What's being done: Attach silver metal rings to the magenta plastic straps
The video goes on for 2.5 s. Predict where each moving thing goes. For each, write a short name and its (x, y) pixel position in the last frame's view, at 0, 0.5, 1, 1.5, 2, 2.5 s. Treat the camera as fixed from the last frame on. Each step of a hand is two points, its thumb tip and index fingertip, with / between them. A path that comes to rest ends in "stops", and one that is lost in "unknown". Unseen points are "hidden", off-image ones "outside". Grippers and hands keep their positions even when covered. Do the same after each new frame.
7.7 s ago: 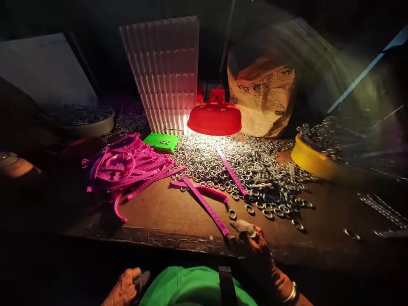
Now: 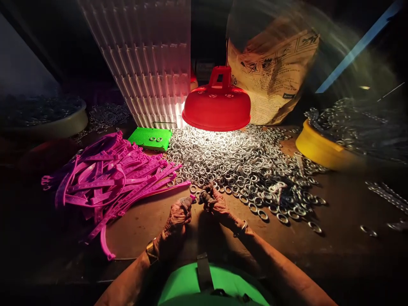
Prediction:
magenta plastic strap: (192, 199) (198, 206) (199, 211) (203, 217) (205, 231) (204, 232)
silver metal ring clasp: (201, 198) (203, 204) (205, 210) (208, 218) (210, 230) (209, 236)
left hand: (194, 202)/(192, 206) (200, 202)/(199, 210) (203, 210)/(203, 216) (206, 213)/(204, 222) (212, 230)/(205, 239) (208, 230)/(203, 239)

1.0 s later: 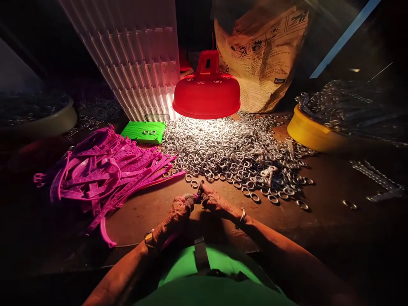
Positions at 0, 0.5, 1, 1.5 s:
magenta plastic strap: (194, 198) (198, 203) (200, 215) (199, 216)
silver metal ring clasp: (200, 196) (202, 203) (205, 214) (204, 219)
left hand: (198, 196)/(198, 202) (201, 199)/(200, 207) (206, 213)/(200, 222) (202, 212)/(198, 221)
right hand: (203, 200)/(202, 198) (202, 199)/(203, 205) (205, 214)/(206, 217) (204, 227)/(203, 222)

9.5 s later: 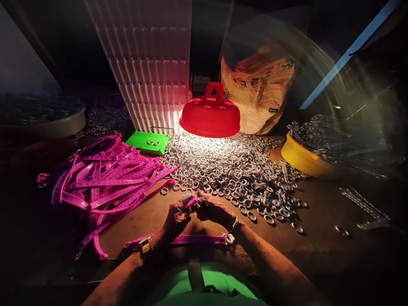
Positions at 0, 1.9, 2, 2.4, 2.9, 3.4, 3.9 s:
magenta plastic strap: (190, 202) (189, 192) (189, 192) (193, 200) (173, 235) (168, 251) (155, 273)
silver metal ring clasp: (200, 201) (196, 193) (197, 194) (198, 199) (200, 202) (204, 220) (205, 239)
left hand: (196, 206)/(199, 206) (188, 193)/(187, 199) (189, 193)/(188, 199) (195, 200)/(194, 205) (199, 201)/(196, 209) (202, 219)/(197, 226) (204, 237)/(190, 245)
right hand: (196, 203)/(198, 204) (195, 191)/(194, 191) (195, 192)/(193, 191) (196, 197)/(198, 198) (198, 202)/(198, 207) (203, 218)/(203, 226) (204, 257)/(203, 251)

